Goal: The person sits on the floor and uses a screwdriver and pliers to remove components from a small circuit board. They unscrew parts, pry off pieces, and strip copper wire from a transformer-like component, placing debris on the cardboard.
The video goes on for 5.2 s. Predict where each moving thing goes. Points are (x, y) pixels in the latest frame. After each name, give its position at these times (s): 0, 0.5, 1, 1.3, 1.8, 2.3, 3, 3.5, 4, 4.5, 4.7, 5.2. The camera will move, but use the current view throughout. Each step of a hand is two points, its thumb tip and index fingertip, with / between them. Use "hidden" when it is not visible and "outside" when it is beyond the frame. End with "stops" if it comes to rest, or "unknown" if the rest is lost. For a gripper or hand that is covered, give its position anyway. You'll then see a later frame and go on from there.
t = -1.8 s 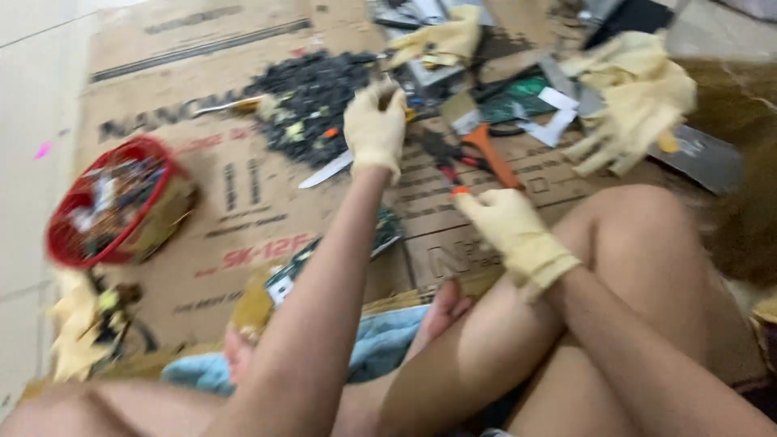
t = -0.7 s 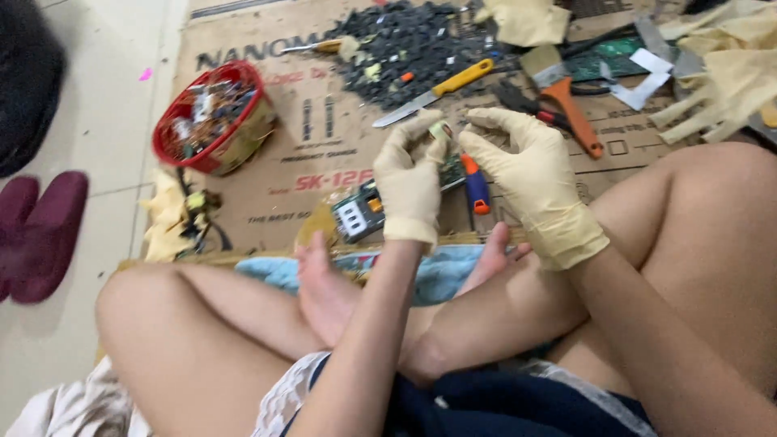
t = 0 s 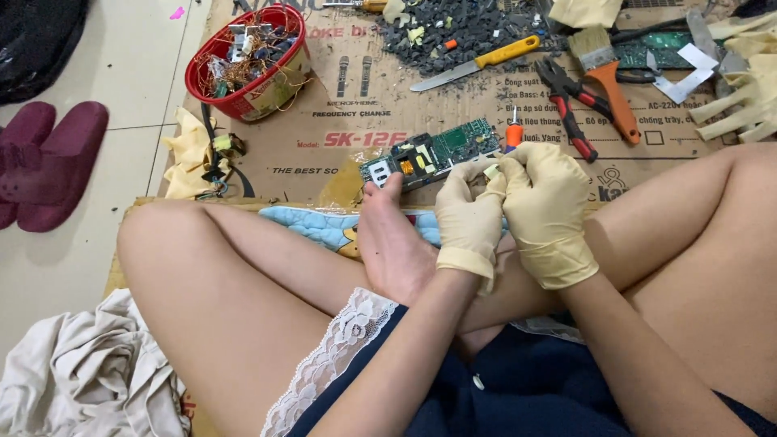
small transformer with copper winding: (493, 172) (507, 164) (488, 154) (482, 151) (422, 164) (441, 136) (474, 143) (475, 155) (469, 151) (452, 168) (456, 174) (437, 180)
left hand: (506, 178)/(497, 162) (508, 164)/(502, 155) (490, 162)/(482, 153) (476, 154)/(471, 150) (404, 149)/(405, 143) (440, 146)/(438, 126) (470, 150)/(463, 136) (476, 139)/(475, 155) (468, 135)/(470, 158) (451, 150)/(444, 170) (457, 168)/(448, 183) (442, 155)/(455, 163)
right hand: (505, 157)/(504, 164) (521, 149)/(515, 152) (505, 147)/(503, 147) (497, 155)/(495, 152) (448, 203)/(445, 208) (512, 135)/(546, 74) (474, 143)/(473, 158) (478, 160)/(490, 180) (478, 150)/(480, 170) (466, 168)/(466, 178) (464, 183)/(471, 191) (517, 140)/(513, 147)

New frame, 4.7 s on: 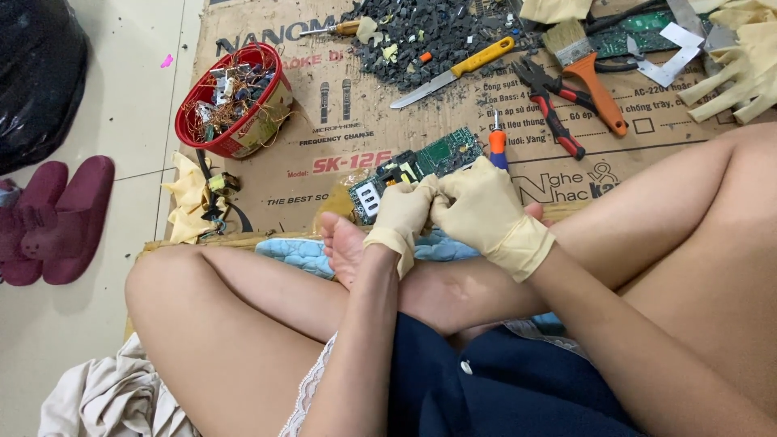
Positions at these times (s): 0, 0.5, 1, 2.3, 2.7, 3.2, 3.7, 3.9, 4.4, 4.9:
small transformer with copper winding: (435, 188) (414, 198) (426, 148) (457, 179) (453, 168) (447, 168) (467, 155) (468, 151) (454, 152) (456, 163)
left hand: (437, 181)/(432, 197) (416, 173)/(431, 179) (416, 147)/(418, 148) (449, 170)/(460, 177) (437, 158)/(455, 171) (432, 147)/(454, 170) (474, 165)/(451, 132) (463, 149)/(462, 150) (447, 150)/(447, 141) (449, 154)/(447, 154)
right hand: (439, 198)/(446, 206) (484, 151)/(482, 159) (482, 140)/(482, 131) (468, 177)/(465, 173) (477, 150)/(466, 160) (445, 161)/(457, 153) (474, 159)/(468, 155) (479, 144)/(475, 142) (449, 171)/(460, 135) (465, 163)/(462, 161)

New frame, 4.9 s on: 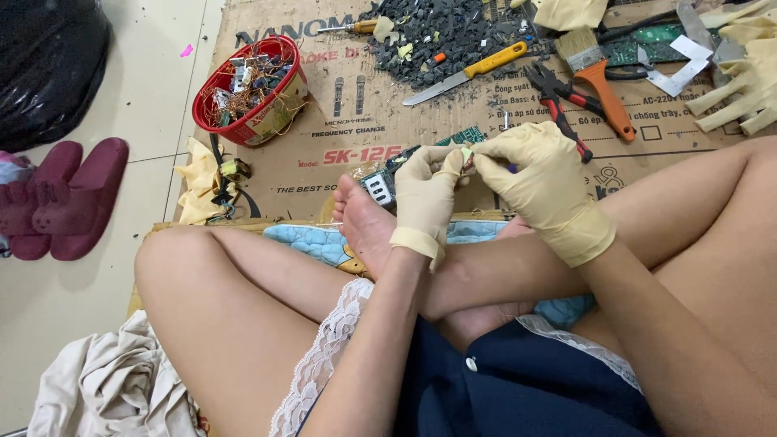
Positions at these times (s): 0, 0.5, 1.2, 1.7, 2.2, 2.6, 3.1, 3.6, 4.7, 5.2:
small transformer with copper winding: (467, 157) (469, 163) (464, 172) (478, 175) (482, 189) (471, 174) (476, 190) (463, 214) (453, 168) (456, 165)
left hand: (461, 148)/(459, 148) (463, 151)/(469, 151) (459, 157)/(462, 162) (476, 171)/(479, 164) (474, 202)/(486, 199) (476, 165)/(479, 164) (472, 172)/(481, 181) (489, 186)/(471, 213) (447, 136)/(444, 182) (447, 144)/(454, 169)
right hand: (477, 155)/(474, 153) (488, 163)/(486, 158) (469, 172)/(470, 179) (477, 175)/(489, 194) (482, 194)/(499, 213) (467, 191)/(486, 188) (467, 205)/(476, 214) (467, 216)/(473, 238) (509, 148)/(540, 84) (457, 163)/(453, 169)

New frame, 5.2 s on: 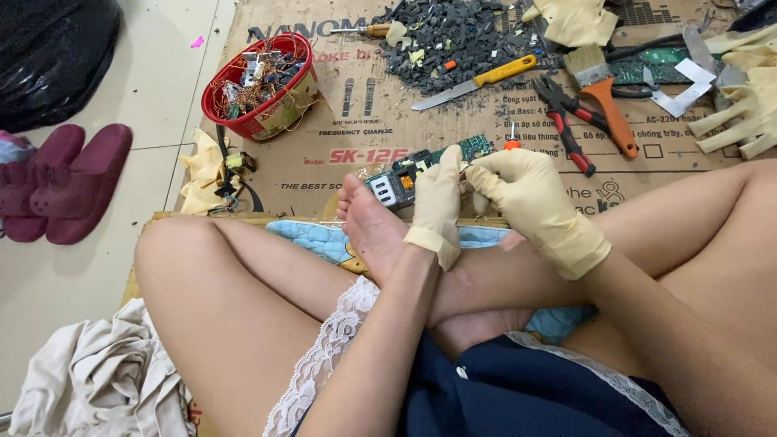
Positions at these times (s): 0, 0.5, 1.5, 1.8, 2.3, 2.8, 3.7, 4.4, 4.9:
small transformer with copper winding: (465, 169) (478, 167) (474, 161) (477, 163) (481, 170) (477, 167) (478, 183) (484, 187) (478, 177)
left hand: (455, 148)/(461, 173) (444, 138)/(470, 171) (467, 156)/(476, 146) (474, 160)/(481, 142) (473, 166)/(485, 152) (466, 158)/(477, 149) (475, 177)/(480, 172) (480, 166)/(489, 168) (471, 164)/(473, 176)
right hand: (467, 167)/(463, 172) (489, 162)/(488, 171) (481, 177)/(484, 171) (481, 174)/(485, 171) (489, 170)/(491, 180) (479, 177)/(484, 168) (483, 190)/(486, 196) (484, 191)/(481, 197) (474, 192)/(471, 200)

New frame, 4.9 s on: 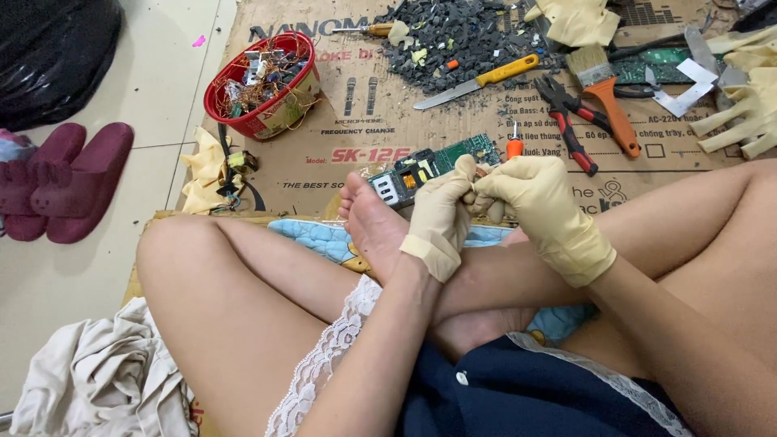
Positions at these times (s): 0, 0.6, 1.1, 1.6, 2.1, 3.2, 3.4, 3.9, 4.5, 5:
small transformer with copper winding: (478, 175) (485, 165) (479, 170) (483, 172) (486, 165) (473, 164) (475, 164) (460, 166) (473, 176) (479, 170)
left hand: (471, 162)/(474, 174) (481, 153)/(484, 165) (481, 161)/(482, 159) (474, 166)/(476, 159) (484, 148)/(483, 164) (468, 148)/(474, 161) (470, 149)/(475, 162) (454, 146)/(465, 157) (473, 151)/(482, 176) (475, 153)/(480, 176)
right hand: (475, 189)/(472, 198) (497, 160)/(522, 136) (483, 152)/(484, 171) (479, 173)/(497, 189) (488, 165)/(501, 185) (562, 107)/(557, 142) (612, 97)/(572, 133) (501, 155)/(513, 144) (462, 183)/(476, 177) (471, 170)/(481, 174)

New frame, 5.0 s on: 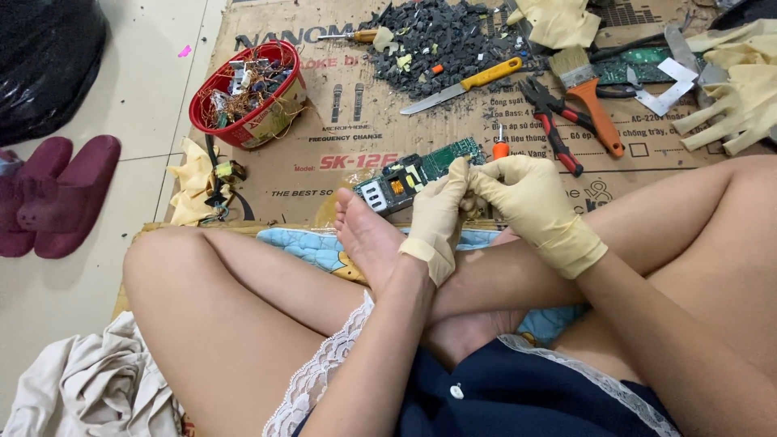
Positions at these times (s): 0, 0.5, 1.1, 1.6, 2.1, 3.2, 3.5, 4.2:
small transformer with copper winding: (469, 174) (481, 182) (483, 196) (512, 186) (474, 174) (506, 194) (505, 189) (489, 188)
left hand: (465, 156)/(470, 179) (479, 168)/(486, 184) (491, 194)/(490, 190) (504, 178)/(505, 183) (464, 172)/(478, 166) (530, 183)/(530, 177) (539, 169)/(536, 169) (497, 174)/(493, 188)
right hand: (461, 174)/(471, 177) (479, 182)/(485, 185) (483, 201)/(489, 195) (514, 192)/(514, 187) (546, 127)/(543, 160) (559, 131)/(510, 147) (558, 151)/(512, 170) (534, 137)/(500, 164)

